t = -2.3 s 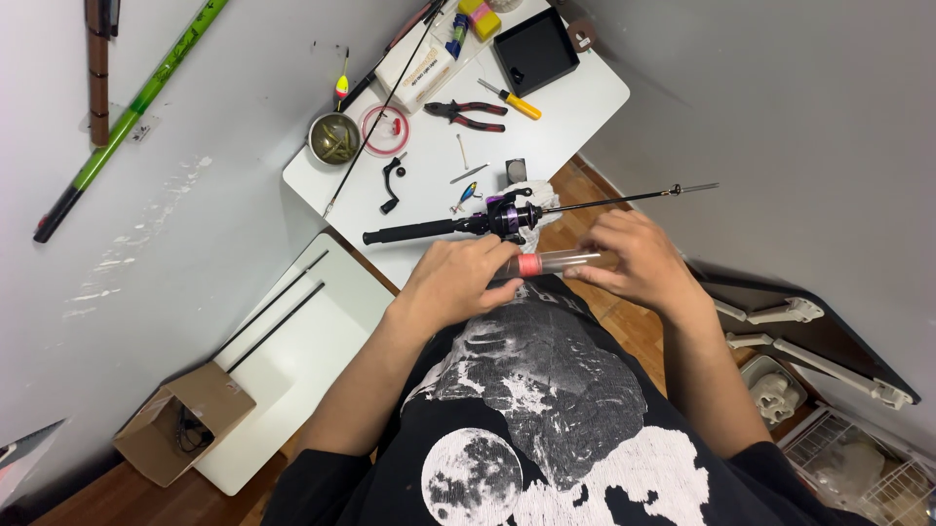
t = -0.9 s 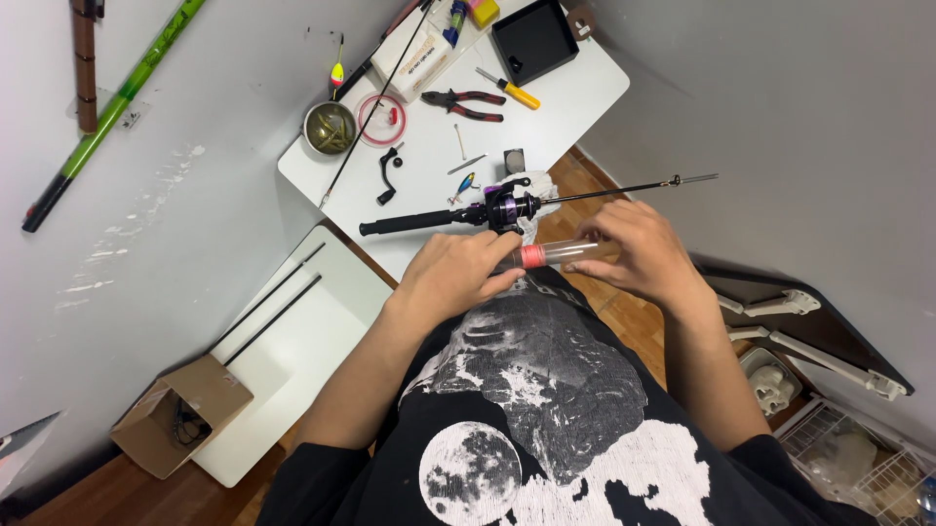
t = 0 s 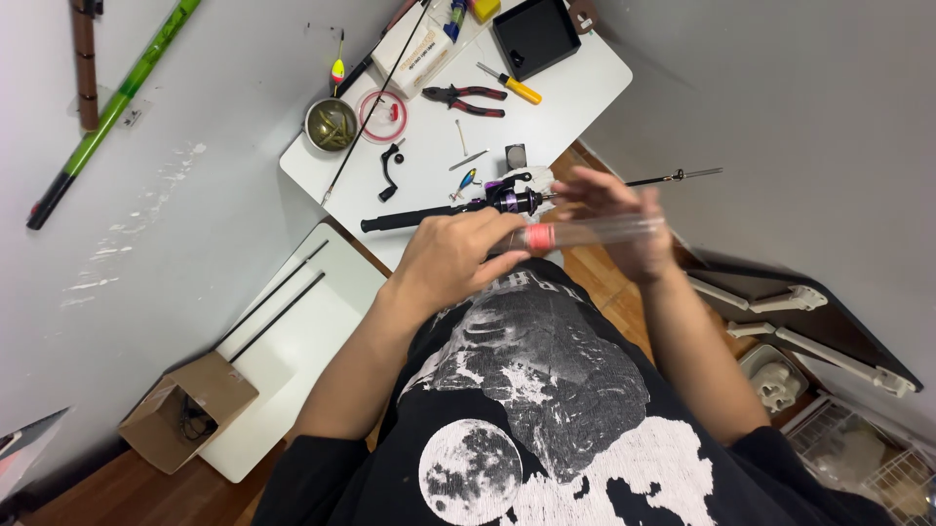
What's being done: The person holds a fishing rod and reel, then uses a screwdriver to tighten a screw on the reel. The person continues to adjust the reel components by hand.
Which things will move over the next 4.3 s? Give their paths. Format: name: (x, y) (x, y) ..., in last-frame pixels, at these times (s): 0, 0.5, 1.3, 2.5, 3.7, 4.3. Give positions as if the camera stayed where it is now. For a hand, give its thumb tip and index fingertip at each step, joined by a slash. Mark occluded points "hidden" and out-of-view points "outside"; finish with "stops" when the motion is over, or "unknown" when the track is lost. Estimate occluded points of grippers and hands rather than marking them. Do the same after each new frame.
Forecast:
clear plastic tube with red line and blue end: (550, 235) (528, 197) (518, 202) (543, 198) (460, 74) (450, 72)
left hand: (524, 259)/(519, 225) (512, 226)/(498, 195) (504, 229)/(485, 212) (528, 231)/(514, 209) (456, 96)/(442, 85) (445, 103)/(434, 83)
right hand: (659, 190)/(574, 172) (552, 229)/(543, 250) (572, 256)/(571, 272) (560, 232)/(551, 243) (660, 249)/(641, 263) (634, 244)/(620, 257)

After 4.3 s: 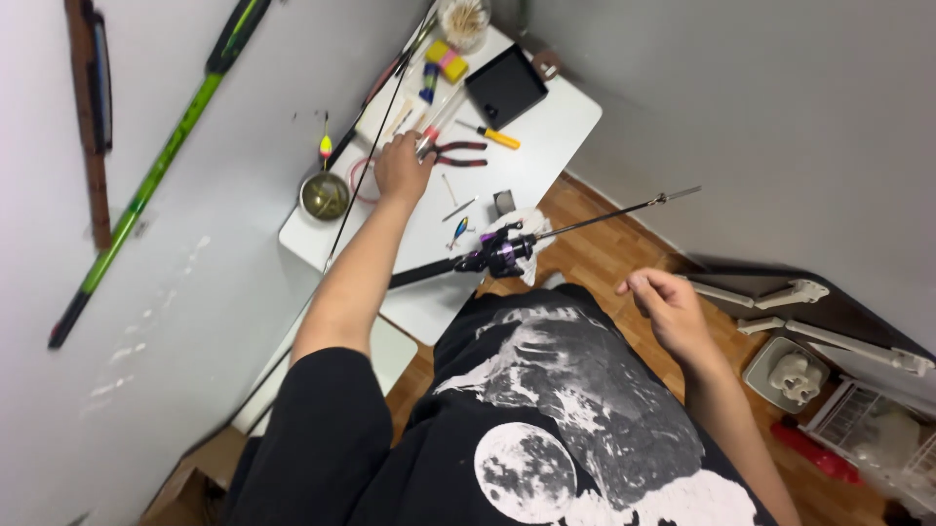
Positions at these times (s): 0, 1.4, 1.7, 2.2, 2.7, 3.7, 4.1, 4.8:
clear plastic tube with red line and blue end: (434, 129) (478, 147) stops
black fishing rod with purple reel: (505, 253) (561, 281) (566, 278) (566, 276) (568, 279) (558, 283) (560, 282) (562, 272)
wooden cotton swab: (449, 190) (449, 190) (449, 190) (504, 196) (574, 203) hidden hidden hidden
left hand: (432, 157)/(419, 139) (559, 296)/(541, 259) (563, 292)/(546, 256) (565, 295)/(549, 258) (562, 293)/(547, 257) (570, 283)/(561, 254) (582, 279)/(571, 251) (556, 285)/(555, 278)
right hand: (634, 281)/(622, 293) (585, 261)/(575, 250) (527, 215)/(523, 207) (502, 203)/(501, 199) (575, 218)/(566, 186) (577, 270)/(570, 256) (573, 271)/(580, 254) (576, 279)/(569, 251)

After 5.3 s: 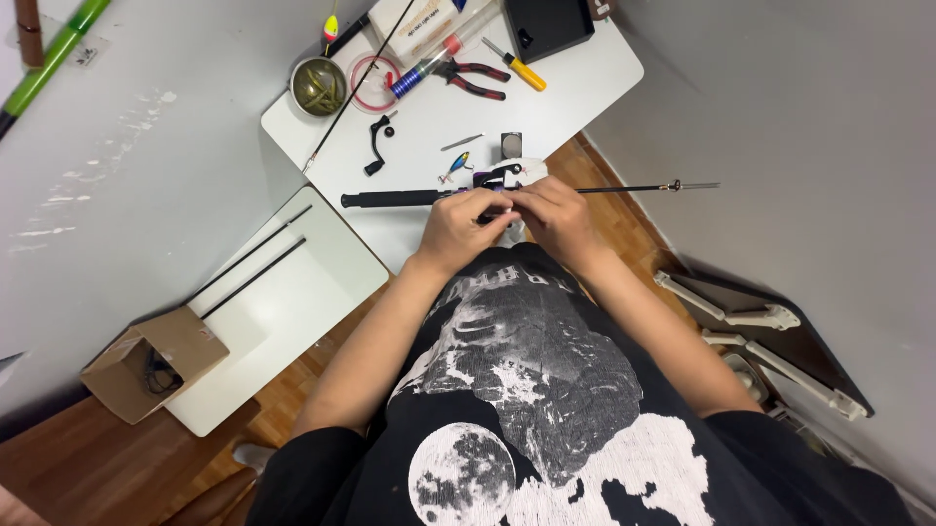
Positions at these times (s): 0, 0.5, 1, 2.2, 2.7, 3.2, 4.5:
left hand: (515, 215)/(506, 203) (509, 215)/(507, 189) (511, 218)/(513, 184) stops
right hand: (516, 209)/(511, 194) (531, 201)/(532, 196) (534, 202)/(533, 200) (537, 199)/(538, 198) (535, 199)/(538, 201) (537, 199)/(543, 200) (536, 203)/(548, 208)

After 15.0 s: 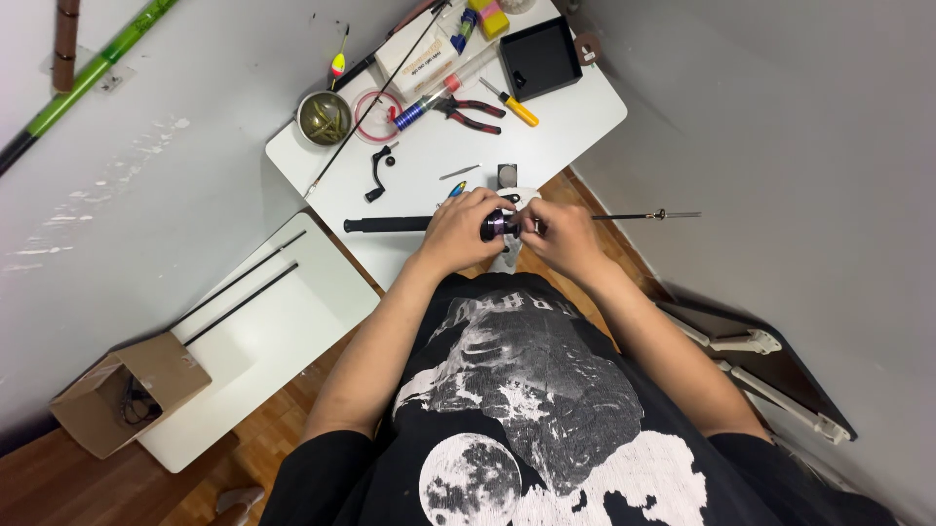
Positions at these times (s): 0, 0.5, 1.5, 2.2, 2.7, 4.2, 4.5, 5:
right hand: (522, 230)/(535, 229) (522, 227)/(534, 226) (529, 230)/(541, 233) (529, 228)/(527, 224) (525, 226)/(524, 223) (524, 224)/(522, 220) (525, 222)/(522, 219) (521, 219)/(519, 211)

